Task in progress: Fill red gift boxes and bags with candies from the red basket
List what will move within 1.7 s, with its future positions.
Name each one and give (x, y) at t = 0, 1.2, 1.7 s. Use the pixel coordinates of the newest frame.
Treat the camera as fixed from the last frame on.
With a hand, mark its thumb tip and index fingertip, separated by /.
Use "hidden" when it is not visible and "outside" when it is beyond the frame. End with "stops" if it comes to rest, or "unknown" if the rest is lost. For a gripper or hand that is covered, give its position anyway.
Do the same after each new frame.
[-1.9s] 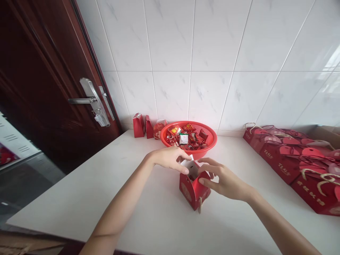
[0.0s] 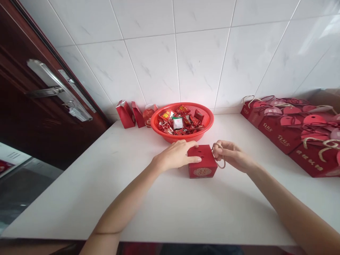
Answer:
left hand: (202, 160)/(197, 148) (203, 140)/(204, 132) (210, 151)/(212, 130)
right hand: (215, 150)/(217, 154) (206, 140)/(207, 146) (203, 144)/(200, 141)

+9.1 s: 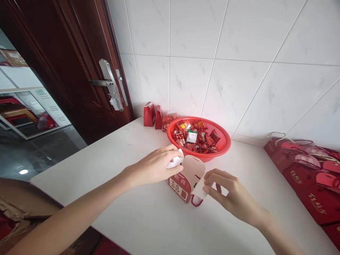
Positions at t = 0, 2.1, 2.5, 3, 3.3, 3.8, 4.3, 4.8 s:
small red candy packet with white round logo: hidden hidden hidden hidden (191, 134) (202, 133) (207, 137) (208, 134)
left hand: (182, 165)/(182, 161) (198, 146)/(195, 148) (193, 154)/(195, 148) (193, 147)/(199, 143) (195, 141)/(198, 134) (202, 138)/(202, 130) (202, 132)/(206, 132) (205, 143)/(207, 136)

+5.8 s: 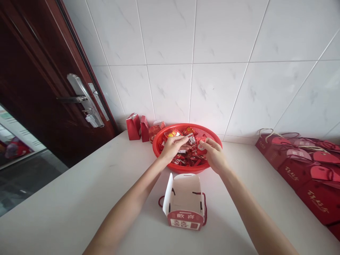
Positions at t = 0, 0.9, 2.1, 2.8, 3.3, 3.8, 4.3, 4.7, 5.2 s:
small red candy packet with white round logo: (201, 144) (210, 137) (213, 142) (209, 144) (207, 145) (208, 148) (222, 141) (226, 139) (228, 142)
red candy packet with patterned white edges: (190, 140) (199, 145) (198, 145) (201, 146) (195, 148) (195, 150) (198, 147) (204, 142) (203, 143)
left hand: (192, 137)/(190, 141) (202, 153)/(202, 160) (194, 141)/(189, 154) (200, 144)/(192, 151) (196, 140)/(193, 145) (197, 142)/(197, 145) (205, 155)/(197, 130) (203, 151)/(202, 142) (200, 150)/(200, 137)
right hand: (199, 139)/(200, 142) (206, 137)/(207, 139) (205, 150)/(206, 143) (199, 147)/(196, 151) (200, 154)/(204, 153) (199, 153)/(201, 152) (206, 145)/(210, 136) (210, 142)/(216, 133) (211, 146)/(214, 130)

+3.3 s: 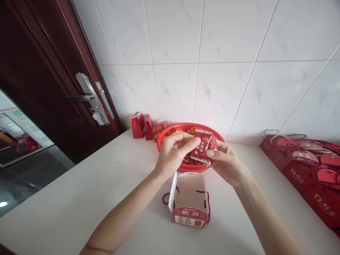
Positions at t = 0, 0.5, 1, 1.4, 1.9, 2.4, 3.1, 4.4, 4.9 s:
small red candy packet with white round logo: (212, 144) (214, 147) (228, 140) (232, 139) (234, 141) (235, 144) (232, 145) (229, 148) (235, 149)
red candy packet with patterned white edges: (201, 147) (200, 149) (204, 146) (210, 141) (209, 142) (207, 147) (206, 151) (202, 148) (206, 155)
left hand: (202, 139)/(199, 144) (202, 140)/(203, 144) (211, 154)/(202, 129) (209, 150)/(208, 141) (206, 149)/(206, 136) (201, 148)/(205, 141) (199, 152)/(205, 144) (197, 143)/(199, 145) (198, 148)/(203, 151)
right hand: (206, 152)/(209, 152) (205, 152)/(207, 150) (212, 144)/(216, 136) (216, 141)/(222, 132) (217, 145)/(220, 130) (213, 146)/(213, 143) (212, 144)/(211, 149) (213, 147)/(211, 151) (213, 153)/(214, 157)

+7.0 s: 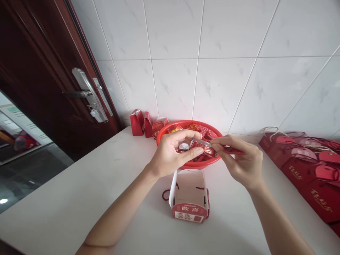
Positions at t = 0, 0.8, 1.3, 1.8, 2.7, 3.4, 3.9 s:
small red candy packet with white round logo: (233, 151) (233, 150) (235, 149) (238, 144) (240, 140) (237, 140) (228, 141)
left hand: (204, 150)/(202, 139) (203, 150)/(204, 138) (203, 147)/(203, 136) (201, 145)/(201, 133) stops
right hand: (217, 147)/(211, 148) (218, 147)/(212, 148) (215, 144)/(212, 144) (215, 141)/(215, 132) (217, 136)/(216, 143) (214, 139)/(215, 145) (210, 149)/(214, 147)

